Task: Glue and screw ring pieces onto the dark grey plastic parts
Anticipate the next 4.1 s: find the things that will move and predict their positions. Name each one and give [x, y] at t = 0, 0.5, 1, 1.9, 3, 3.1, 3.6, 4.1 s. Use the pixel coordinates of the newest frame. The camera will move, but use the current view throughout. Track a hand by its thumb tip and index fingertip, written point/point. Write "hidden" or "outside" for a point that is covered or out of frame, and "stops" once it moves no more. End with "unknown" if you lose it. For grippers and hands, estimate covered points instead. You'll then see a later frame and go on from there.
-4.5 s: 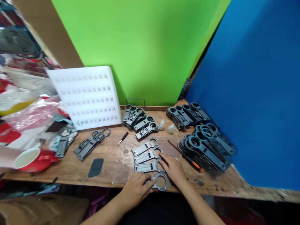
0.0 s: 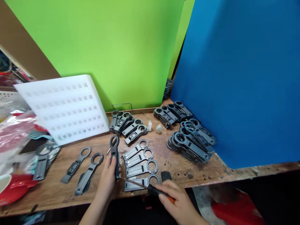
metal file with black and orange handle: [152, 190] [149, 187] [147, 188] [174, 160] [176, 156] stops
dark grey plastic part with ring end: [115, 155] [120, 156] [119, 156] [115, 165] [127, 173] [112, 173] [89, 168] [80, 176]
left hand: [116, 156]/[118, 155] [123, 159]/[120, 153] [122, 159]/[120, 155] [118, 164]/[119, 162] [125, 187]/[126, 171] [112, 184]/[114, 169] [94, 170]/[92, 162] [77, 173]/[85, 169]
right hand: [160, 194]/[153, 187] [160, 196]/[151, 188] [157, 201]/[146, 189] [177, 167]/[173, 157] [144, 179]/[144, 174] [145, 179]/[143, 173] [146, 183]/[143, 180] [132, 190]/[127, 189]

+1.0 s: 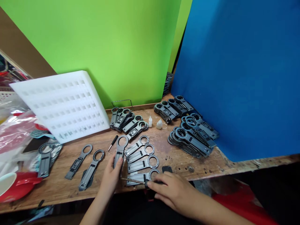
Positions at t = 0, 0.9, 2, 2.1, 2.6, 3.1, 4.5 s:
metal file with black and orange handle: [147, 184] [175, 155] [176, 151] stops
dark grey plastic part with ring end: [119, 153] [116, 162] [127, 169] [113, 170] [91, 165] [82, 173] [100, 157]
left hand: [122, 156]/[121, 152] [118, 160]/[120, 159] [126, 183]/[127, 167] [113, 180]/[115, 166] [95, 167]/[94, 160] [78, 171]/[87, 166] [96, 164]/[101, 156]
right hand: [158, 195]/[147, 184] [178, 161]/[174, 152] [145, 175]/[144, 169] [145, 174]/[143, 169] [147, 178]/[144, 175] [133, 186]/[129, 184] [137, 186]/[134, 189]

